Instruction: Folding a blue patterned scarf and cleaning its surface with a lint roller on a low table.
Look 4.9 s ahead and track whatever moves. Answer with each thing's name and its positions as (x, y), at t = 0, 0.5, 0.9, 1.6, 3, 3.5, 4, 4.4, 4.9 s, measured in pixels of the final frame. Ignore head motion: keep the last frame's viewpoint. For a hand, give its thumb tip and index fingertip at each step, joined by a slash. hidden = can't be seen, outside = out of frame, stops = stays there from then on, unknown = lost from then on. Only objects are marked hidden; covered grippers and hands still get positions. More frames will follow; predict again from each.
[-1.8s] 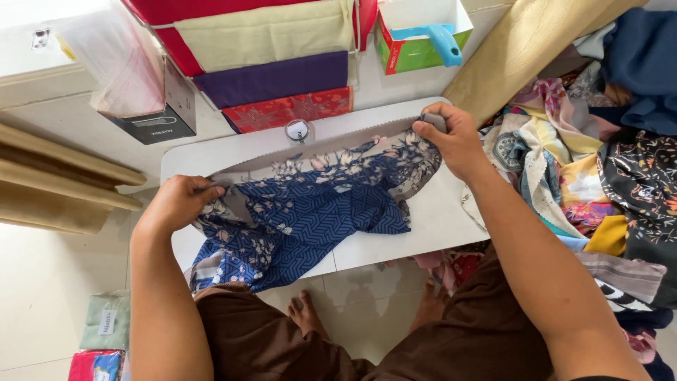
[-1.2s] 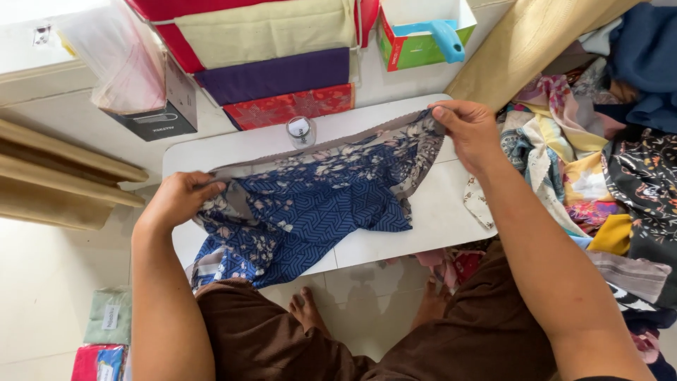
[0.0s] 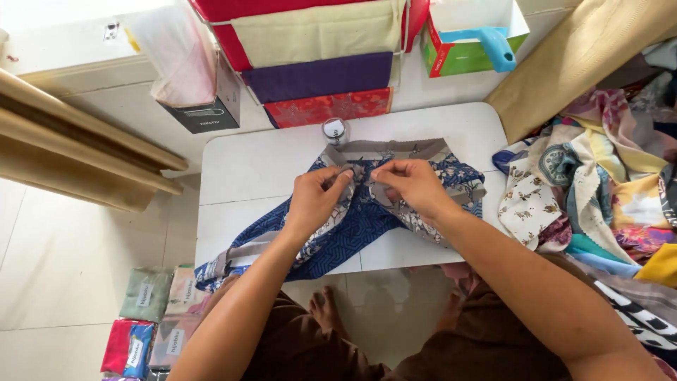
blue floral patterned scarf: (362, 212) (361, 220) (360, 220) (345, 221) (327, 209) (397, 125) (380, 124) (340, 167) (328, 184)
left hand: (347, 177)/(350, 182) (352, 177)/(351, 190) (363, 193)/(349, 197) (313, 182)/(313, 190) (113, 68)/(130, 61) outside (87, 26)/(104, 55) (190, 107)/(195, 109) (190, 145)/(194, 160)
right hand: (373, 176)/(373, 175) (362, 176)/(362, 175) (386, 150)/(359, 174) (373, 179)/(372, 192) (636, 223)/(637, 210) unknown

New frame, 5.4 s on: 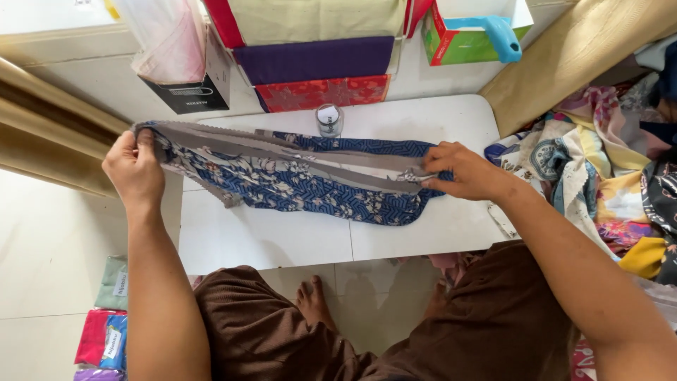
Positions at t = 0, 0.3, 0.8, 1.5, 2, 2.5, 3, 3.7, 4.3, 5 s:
blue floral patterned scarf: (307, 178) (296, 184) (308, 183) (305, 189) (303, 194) (302, 195) (305, 192) (303, 194) (297, 195) (301, 186)
left hand: (144, 133)/(154, 142) (141, 135)/(153, 151) (136, 137)/(145, 152) (131, 135)/(138, 146) (133, 136)/(140, 147) (135, 137)/(143, 150) (135, 134)/(142, 147) (130, 135)/(139, 148) (123, 136)/(132, 146) (121, 126)/(124, 125)
right hand: (427, 185)/(422, 178) (423, 200)/(421, 204) (419, 242)/(421, 218) (409, 265)/(414, 249) (402, 296)/(404, 277) (391, 283)/(393, 279) (407, 275)/(404, 266) (398, 267)/(406, 267) (405, 248)/(409, 248) (444, 191)/(445, 179)

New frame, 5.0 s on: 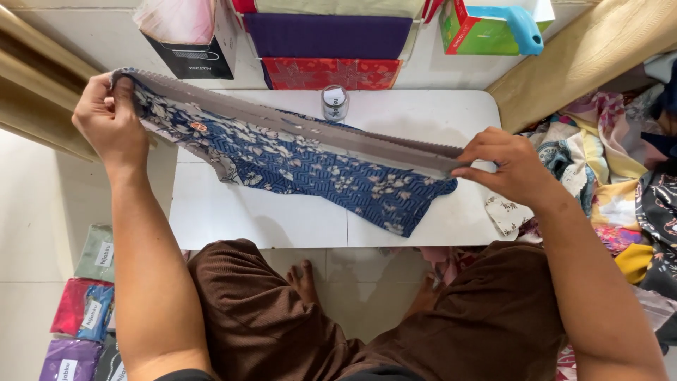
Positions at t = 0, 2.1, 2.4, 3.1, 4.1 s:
blue floral patterned scarf: (312, 159) (372, 68) (383, 168) (360, 201) (361, 173)
left hand: (125, 76)/(128, 75) outside (122, 205)/(140, 190) (249, 147)/(249, 145) (272, 126)/(285, 116)

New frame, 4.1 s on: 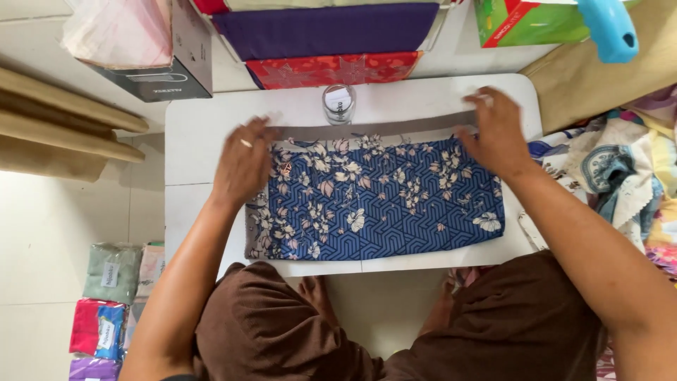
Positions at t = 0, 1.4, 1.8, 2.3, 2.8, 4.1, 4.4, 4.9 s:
blue floral patterned scarf: (372, 193) (373, 181) (369, 177) (371, 176) (376, 186) (372, 197) stops
blue-handled lint roller: (605, 23) (605, 23) (605, 23) (605, 23) (605, 23) (495, 154) (435, 146) (290, 154)
left hand: (263, 144)/(279, 130) (293, 233)/(284, 178) (293, 232)/(283, 177) (293, 233)/(282, 177) (291, 237)/(280, 177) (275, 204)/(278, 187) (271, 201)/(271, 185) (273, 212)/(271, 191)
right hand: (460, 131)/(466, 98) (510, 192)/(511, 182) (501, 211)/(501, 196) (509, 219)/(506, 209) (475, 225)/(467, 179) (522, 156)/(515, 137) (463, 146)/(449, 128) (312, 148)/(299, 135)

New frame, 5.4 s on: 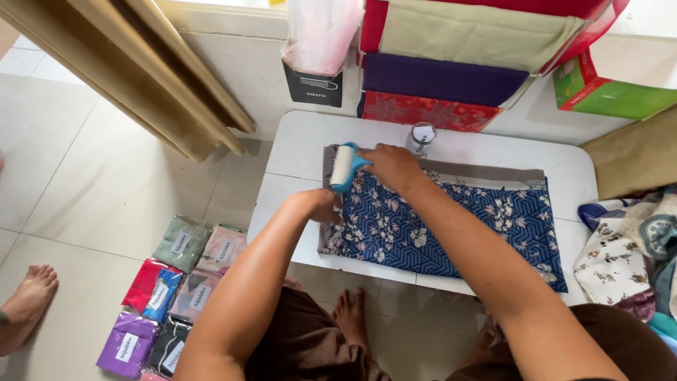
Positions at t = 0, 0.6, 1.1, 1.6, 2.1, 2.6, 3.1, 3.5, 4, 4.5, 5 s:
blue-handled lint roller: (347, 166) (483, 182) (511, 222) (512, 221) (537, 191) (523, 221) (538, 234) (548, 174) (547, 276) (514, 258) (362, 231)
left hand: (339, 224)/(339, 210) (342, 225)/(333, 212) (355, 206)/(361, 173) (349, 205)/(356, 168) (349, 206)/(355, 166) (353, 210)/(359, 174) (346, 216)/(361, 175) (350, 218)/(356, 170) (334, 228)/(339, 172) (325, 238)/(340, 179) (336, 205)/(337, 163)
right hand: (363, 165)/(364, 159) (510, 187)/(496, 171) (532, 231)/(531, 225) (531, 225)/(540, 218) (549, 207)/(552, 194) (544, 229)/(550, 228) (561, 241)/(566, 241) (554, 194)/(563, 179) (569, 278)/(570, 274) (548, 271)/(526, 252) (385, 237)/(369, 220)

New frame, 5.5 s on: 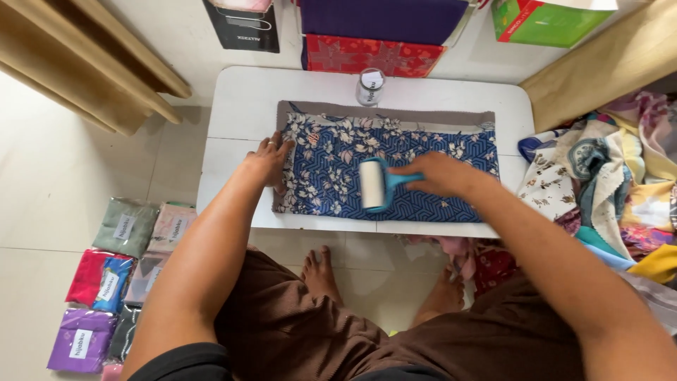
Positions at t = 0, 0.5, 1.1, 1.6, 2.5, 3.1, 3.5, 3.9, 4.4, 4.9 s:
blue-handled lint roller: (379, 184) (492, 172) (310, 152) (332, 147) (470, 159) (459, 134) (353, 130) (280, 123) (382, 125) (513, 134)
left hand: (282, 196)/(292, 142) (274, 197)/(291, 143) (273, 170)/(273, 123) (278, 173)/(290, 137) (286, 171)/(287, 141) (286, 173)/(284, 141) (280, 163)/(274, 142) (269, 156)/(264, 140) (291, 173)/(304, 145) (292, 169)/(297, 148)
right hand: (410, 185)/(389, 172) (531, 181)/(507, 162) (332, 152)/(318, 139) (361, 155)/(353, 144) (486, 170)/(488, 162) (491, 140)/(479, 126) (380, 127)/(365, 120) (304, 114)/(285, 106) (414, 124)/(397, 118) (538, 152)/(527, 136)

